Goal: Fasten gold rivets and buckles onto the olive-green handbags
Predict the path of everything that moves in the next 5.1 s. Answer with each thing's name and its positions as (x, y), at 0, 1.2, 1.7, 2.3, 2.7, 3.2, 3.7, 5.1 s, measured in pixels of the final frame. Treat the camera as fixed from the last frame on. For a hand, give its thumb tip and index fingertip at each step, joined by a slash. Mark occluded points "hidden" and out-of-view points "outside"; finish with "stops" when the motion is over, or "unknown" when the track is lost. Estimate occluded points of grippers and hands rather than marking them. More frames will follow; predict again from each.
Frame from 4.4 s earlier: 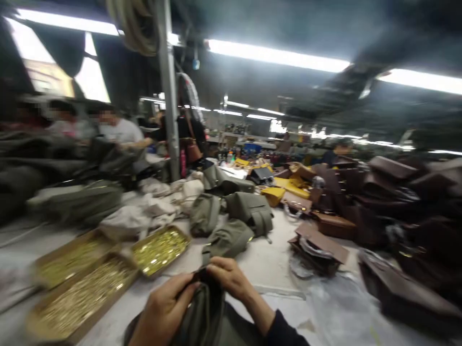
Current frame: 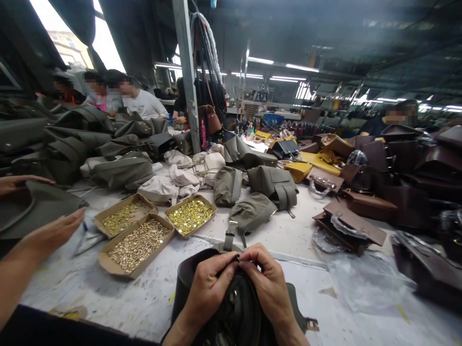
olive-green handbag: (237, 306) (235, 299) (222, 304) (241, 310) (252, 302) (255, 303) (248, 305) (241, 311)
left hand: (235, 265)/(242, 256) (239, 280)/(248, 270) (195, 259)/(205, 254) (228, 257)/(234, 257) (240, 254)/(246, 254) (241, 243)/(233, 257) (228, 264)/(237, 260) (236, 248)/(233, 259)
right hand: (242, 262)/(241, 265) (248, 265)/(242, 267) (231, 288)/(220, 296) (252, 259)/(251, 263) (262, 248)/(259, 248) (250, 253)/(249, 253) (246, 250)/(246, 249) (242, 258)/(240, 259)

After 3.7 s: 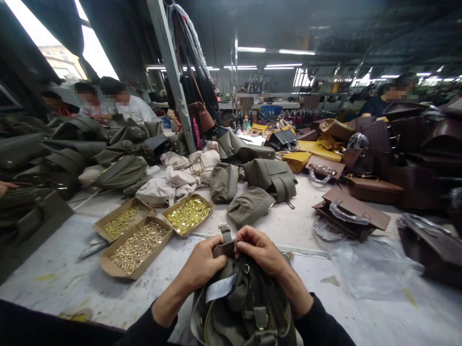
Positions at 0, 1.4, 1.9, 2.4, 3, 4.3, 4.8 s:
left hand: (222, 260)/(232, 255) (229, 244)/(228, 254) stops
right hand: (237, 245)/(239, 244) (236, 253)/(234, 255) stops

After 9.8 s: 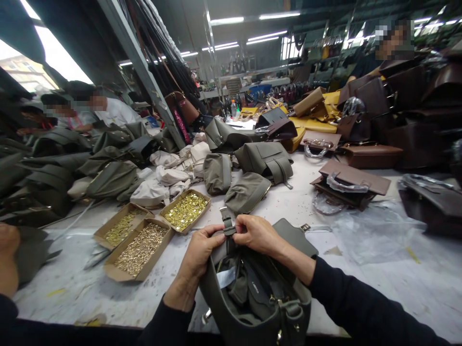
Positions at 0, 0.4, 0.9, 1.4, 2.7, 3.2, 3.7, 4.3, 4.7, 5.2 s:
olive-green handbag: (254, 291) (248, 290) (240, 292) (239, 294) (244, 295) (247, 296) (247, 295) (243, 295) stops
left hand: (230, 238)/(228, 228) (221, 244)/(226, 235) (217, 246)/(224, 237) (211, 244)/(212, 247) (216, 253)/(216, 256) (221, 254)/(222, 256) (220, 253)/(222, 259) (212, 250)/(217, 238) (217, 252)/(220, 250) (220, 246)/(224, 242)
right hand: (237, 238)/(240, 236) (232, 244)/(234, 240) (225, 248)/(232, 239) (227, 244)/(236, 234) (230, 250)/(236, 243) (231, 249)/(235, 243) (227, 249)/(234, 237) (228, 246)/(234, 233) (232, 246)/(231, 237) (231, 244)/(224, 228)

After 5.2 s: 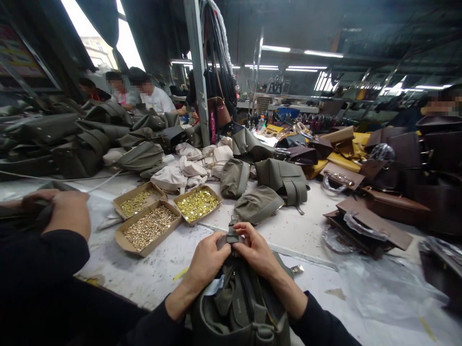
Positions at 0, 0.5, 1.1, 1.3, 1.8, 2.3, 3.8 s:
olive-green handbag: (238, 300) (236, 304) (224, 296) (213, 293) (209, 273) (203, 274) (244, 308)
left hand: (227, 246)/(231, 244) (226, 249)/(230, 239) (209, 258)/(215, 250) (214, 261)/(218, 255) (221, 271)/(223, 264) (225, 266)/(223, 269) (213, 291)/(215, 286)
right hand: (237, 248)/(234, 230) (231, 242)/(234, 224) (226, 275)/(216, 287) (229, 273)/(210, 280) (164, 225)/(159, 229) (159, 236)/(163, 233) (212, 266)/(212, 271)

